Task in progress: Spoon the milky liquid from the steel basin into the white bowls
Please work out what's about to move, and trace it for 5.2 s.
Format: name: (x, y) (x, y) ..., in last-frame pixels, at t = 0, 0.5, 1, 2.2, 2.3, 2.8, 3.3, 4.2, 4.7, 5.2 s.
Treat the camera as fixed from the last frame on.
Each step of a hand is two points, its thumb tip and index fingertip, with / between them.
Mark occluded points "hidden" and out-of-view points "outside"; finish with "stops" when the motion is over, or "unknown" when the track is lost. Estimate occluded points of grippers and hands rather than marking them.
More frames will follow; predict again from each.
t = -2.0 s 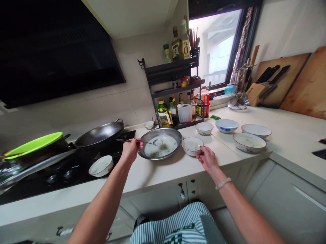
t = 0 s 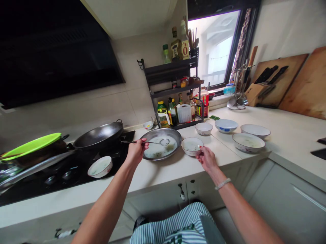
steel ladle with dark handle: (152, 142) (168, 136) (183, 143) (153, 147) (153, 146) (152, 144) (154, 143) (172, 138) (183, 147) (154, 143)
left hand: (143, 141)/(146, 139) (162, 132)/(164, 132) (185, 147)/(187, 148) (151, 143)/(153, 144) (149, 142)/(151, 143) (144, 143)/(147, 142) (146, 140)/(149, 140) (167, 134)/(170, 135) (185, 151)/(188, 151) (151, 140)/(153, 141)

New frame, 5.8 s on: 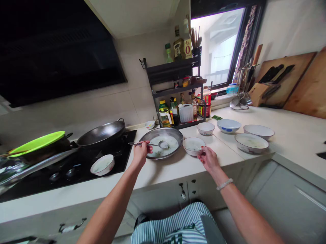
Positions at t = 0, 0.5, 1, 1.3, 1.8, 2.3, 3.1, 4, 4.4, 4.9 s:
steel ladle with dark handle: (152, 145) (152, 144) (153, 144) (153, 144) (155, 142) (172, 137) (159, 139) (150, 146) stops
left hand: (146, 143)/(149, 142) (145, 142)/(148, 141) (146, 142)/(149, 141) (146, 142)/(149, 141) (148, 140)/(150, 139) (167, 133)/(170, 134) (153, 137)/(155, 137) (144, 143)/(147, 143) stops

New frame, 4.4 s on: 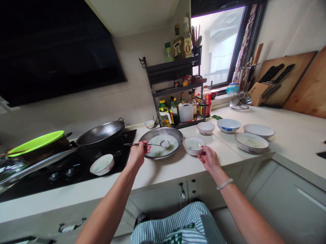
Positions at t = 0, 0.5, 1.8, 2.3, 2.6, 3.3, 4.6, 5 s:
steel ladle with dark handle: (152, 144) (152, 144) (176, 139) (175, 140) (157, 140) (152, 146) (154, 143) (167, 137)
left hand: (145, 142)/(147, 142) (145, 142)/(148, 142) (171, 135)/(174, 136) (173, 140)/(175, 140) (152, 138)/(154, 139) (146, 143)/(149, 143) (149, 141)/(151, 140) (161, 134)/(163, 134)

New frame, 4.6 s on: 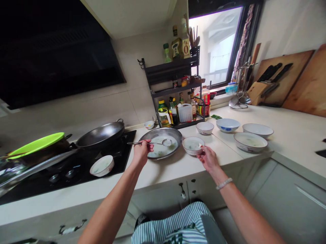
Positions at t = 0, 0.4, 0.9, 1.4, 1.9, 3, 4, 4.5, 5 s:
steel ladle with dark handle: (154, 143) (166, 137) (181, 146) (153, 141) (152, 148) (151, 144) (153, 143) (161, 143) (179, 156)
small white bowl with dark rim: (193, 146) (193, 146) (194, 146) (194, 146) (194, 146) (194, 146) (195, 153) (190, 157) (192, 158)
left hand: (148, 142)/(150, 141) (160, 135)/(163, 134) (181, 148)/(183, 146) (148, 140)/(150, 139) (149, 145)/(151, 146) (144, 143)/(147, 142) (145, 142)/(148, 140) (154, 139)/(156, 139) (180, 164)/(184, 164)
right hand: (200, 146)/(202, 148) (200, 146)/(202, 148) (200, 146)/(203, 148) (200, 146)/(202, 148) (200, 146)/(202, 148) (200, 146)/(202, 148) (203, 155)/(205, 156) (199, 160)/(200, 161) (200, 159)/(201, 160)

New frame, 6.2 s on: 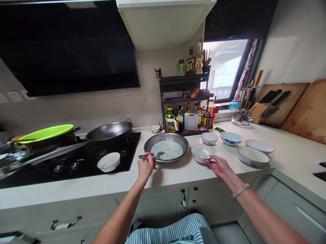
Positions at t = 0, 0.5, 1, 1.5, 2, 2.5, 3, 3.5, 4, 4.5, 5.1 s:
steel ladle with dark handle: (154, 157) (154, 156) (155, 156) (159, 160) (160, 159) (160, 158) (160, 158) (160, 158) (160, 158) (167, 146) (163, 146)
small white bowl with dark rim: (202, 153) (197, 147) (192, 141) stops
small white bowl with dark rim: (209, 139) (209, 139) (209, 139) (209, 139) (209, 139) (210, 138) (214, 152) (169, 196) (133, 170) (135, 154) (137, 155)
left hand: (152, 154)/(154, 155) (153, 155)/(155, 155) (155, 156)/(156, 156) (162, 159)/(158, 159) (164, 162)/(159, 157) (153, 193)/(150, 189) (168, 199)/(170, 197) (153, 206)/(166, 187) (122, 173)/(128, 166) (123, 153)/(132, 151) (125, 153)/(134, 151)
right hand: (207, 155)/(211, 155) (200, 149)/(204, 146) (195, 141)/(197, 140) (197, 141)/(198, 142) (216, 156)/(217, 156) (209, 138)/(212, 137) (220, 157)/(222, 154) (175, 193)/(171, 190) (159, 169)/(161, 156) (170, 139)/(171, 143) (168, 142)/(167, 143)

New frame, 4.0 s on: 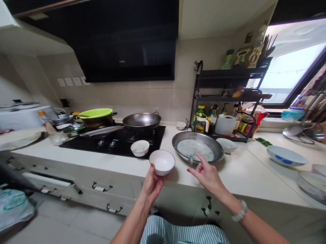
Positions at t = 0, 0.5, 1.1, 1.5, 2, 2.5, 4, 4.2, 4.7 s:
steel ladle with dark handle: (193, 156) (199, 147) (194, 145) (197, 144) (199, 145) (199, 146) (200, 146) (199, 147) (201, 145)
small white bowl with dark rim: (162, 162) (164, 147) stops
left hand: (154, 162)/(156, 157) (154, 143)/(160, 143) (155, 144)/(161, 143) (154, 144)/(161, 143) stops
right hand: (189, 169)/(191, 155) (203, 140)/(204, 144) (200, 143)/(198, 143) (204, 139)/(205, 140) (205, 140)/(205, 141) (206, 140)/(204, 142) (208, 142)/(206, 143) (207, 142)/(206, 143) (209, 140)/(210, 141)

